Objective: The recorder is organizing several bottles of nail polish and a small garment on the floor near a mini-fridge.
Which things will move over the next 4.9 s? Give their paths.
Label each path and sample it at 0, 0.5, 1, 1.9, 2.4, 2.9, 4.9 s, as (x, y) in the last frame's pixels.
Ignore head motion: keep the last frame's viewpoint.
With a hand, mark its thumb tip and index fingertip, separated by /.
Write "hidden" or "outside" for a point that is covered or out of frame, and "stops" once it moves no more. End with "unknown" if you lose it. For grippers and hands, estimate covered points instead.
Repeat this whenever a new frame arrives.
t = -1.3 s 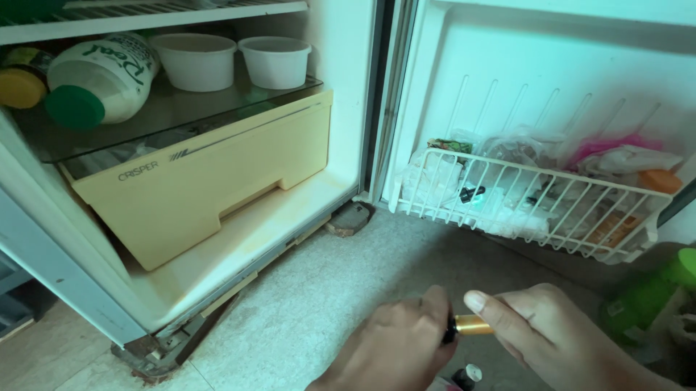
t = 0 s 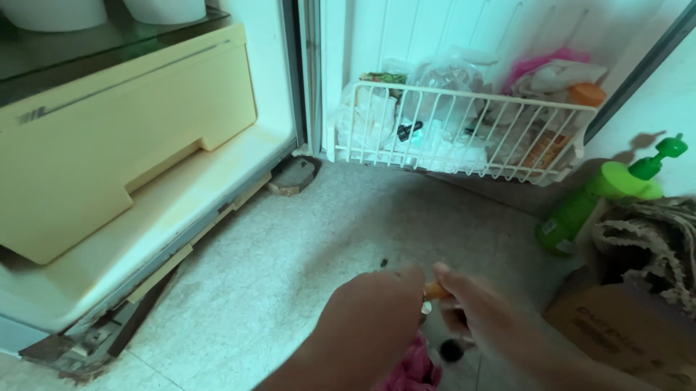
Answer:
black nail polish with gold cap: (432, 291) (435, 385) (392, 337) (316, 252) (257, 246) (281, 256) outside
dark nail polish with long black cap: hidden hidden hidden (431, 270) (402, 243) (405, 257) hidden
small pink patterned garment: (411, 367) (393, 325) (386, 333) hidden hidden hidden hidden
left hand: (418, 323)/(405, 313) outside (411, 349)/(405, 336) (355, 259)/(341, 258) (320, 261)/(286, 250) (341, 266)/(309, 250) outside
right hand: (451, 295)/(464, 302) (449, 387)/(468, 370) (426, 361)/(422, 333) unknown

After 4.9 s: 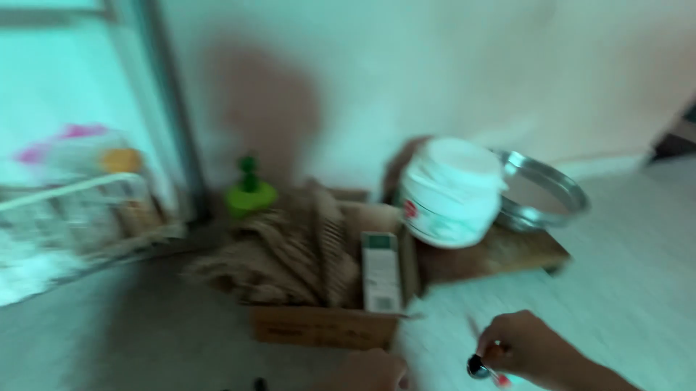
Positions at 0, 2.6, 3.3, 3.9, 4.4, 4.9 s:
pink nail polish with black cap: (310, 349) (310, 349) (347, 343) (380, 376) outside (406, 380)
red nail polish bottle: hidden hidden hidden hidden outside (400, 367)
left hand: outside/(391, 390) outside/(204, 381) outside outside outside/(251, 380) outside/(323, 359)
right hand: (488, 362)/(481, 352) (373, 356)/(370, 339) (368, 347)/(358, 345) (380, 380)/(386, 380) outside (393, 381)/(394, 371)

